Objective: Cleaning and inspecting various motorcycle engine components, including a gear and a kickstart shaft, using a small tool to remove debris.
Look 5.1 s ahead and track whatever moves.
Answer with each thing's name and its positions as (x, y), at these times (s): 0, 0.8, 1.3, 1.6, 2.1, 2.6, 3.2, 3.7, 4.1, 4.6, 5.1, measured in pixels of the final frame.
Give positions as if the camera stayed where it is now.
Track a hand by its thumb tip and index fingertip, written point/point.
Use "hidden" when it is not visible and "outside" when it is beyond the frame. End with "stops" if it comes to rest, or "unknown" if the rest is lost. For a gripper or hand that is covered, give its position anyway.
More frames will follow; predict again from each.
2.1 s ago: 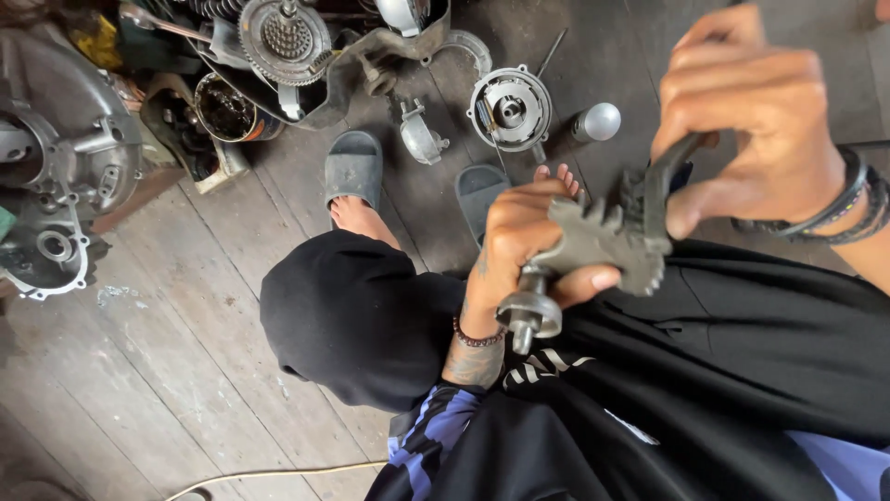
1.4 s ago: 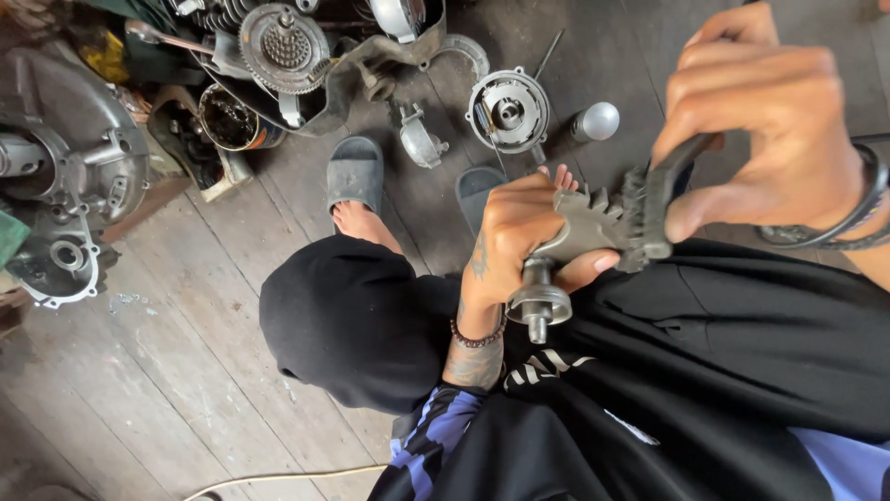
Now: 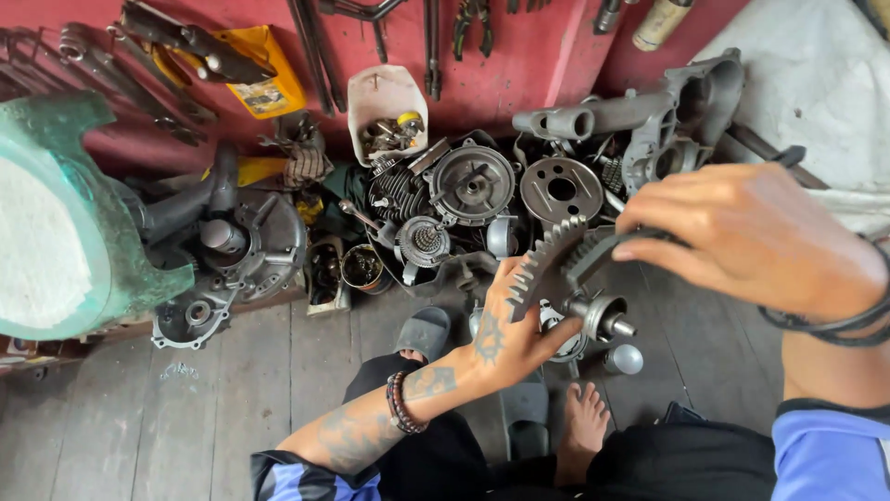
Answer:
toothed kickstart gear with shaft: (559, 278) (547, 281) (601, 325) (597, 304) (579, 289) (575, 281) (517, 291) (509, 328) (506, 320) (511, 342) (513, 332)
dark-handled cleaning brush: (601, 249) (554, 289) (565, 234) (673, 206) (601, 280) (731, 226) (641, 236) (556, 358) (557, 374) (538, 330) (539, 313)
left hand: (579, 319)/(570, 273) (568, 317)/(557, 252) (607, 335)/(605, 295) (620, 341)/(607, 278) (607, 301)/(588, 246) (624, 308)/(593, 258) (529, 300)/(525, 296) (516, 348)/(499, 347) (517, 344)/(487, 336) (516, 360)/(497, 350) (512, 352)/(497, 342)
right hand: (616, 270)/(616, 245) (596, 275)/(605, 254) (614, 233)/(618, 220) (652, 231)/(667, 188) (595, 318)/(631, 255) (668, 309)/(675, 226) (621, 252)/(655, 259) (546, 362)/(567, 369) (558, 381)/(571, 382) (545, 349)/(548, 349) (551, 337)/(548, 327)

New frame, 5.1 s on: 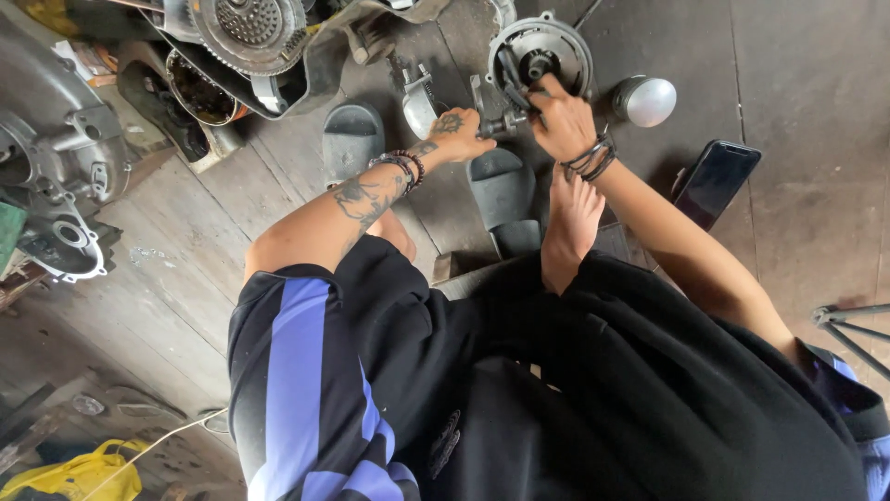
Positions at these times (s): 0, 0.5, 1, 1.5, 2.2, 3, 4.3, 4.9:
toothed kickstart gear with shaft: (485, 117) (480, 105) (470, 102) (471, 96) (473, 94) (453, 85) stops
dark-handled cleaning brush: (513, 82) (526, 80) (556, 102) (527, 124) (525, 116) (495, 86) (473, 95) (473, 95)
thin metal pick tool: hidden hidden hidden hidden hidden (611, 87) (583, 101) (562, 110)
left hand: (490, 144)/(470, 132) (481, 131)/(468, 123) (473, 127)/(462, 122) (475, 118)/(462, 111) (469, 108)/(464, 80) (505, 95)/(500, 82) (468, 57)/(463, 66) unknown
right hand: (536, 115)/(530, 100) (545, 110)/(537, 97) (552, 127)/(558, 114) (534, 140)/(532, 133) (505, 134)/(499, 93) (634, 43)/(612, 57) (573, 115)/(576, 82) (549, 123)/(547, 110)

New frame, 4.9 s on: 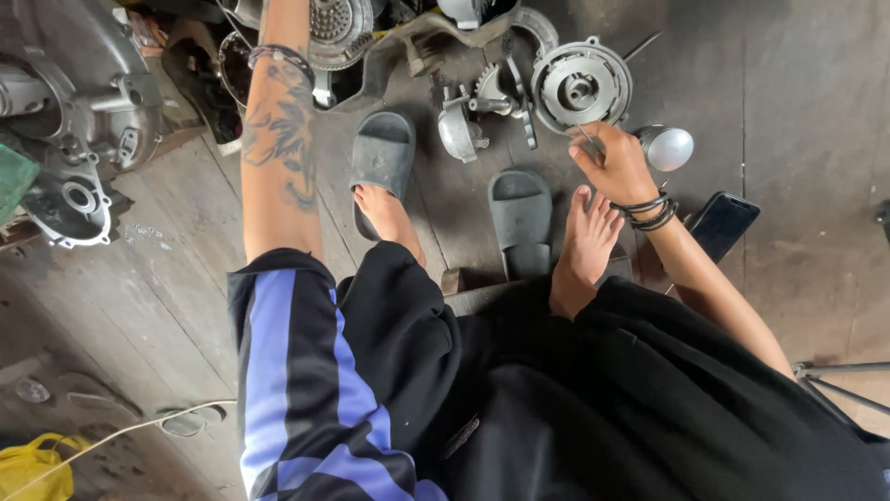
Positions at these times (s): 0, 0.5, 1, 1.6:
thin metal pick tool: (588, 141) (664, 188) (845, 303) (803, 311)
small gray rectangular metal bar: hidden (561, 54) (738, 324) (740, 295)
right hand: (574, 151)/(574, 139) (706, 162)/(712, 131) (698, 290)/(712, 276) (781, 324)/(777, 281)

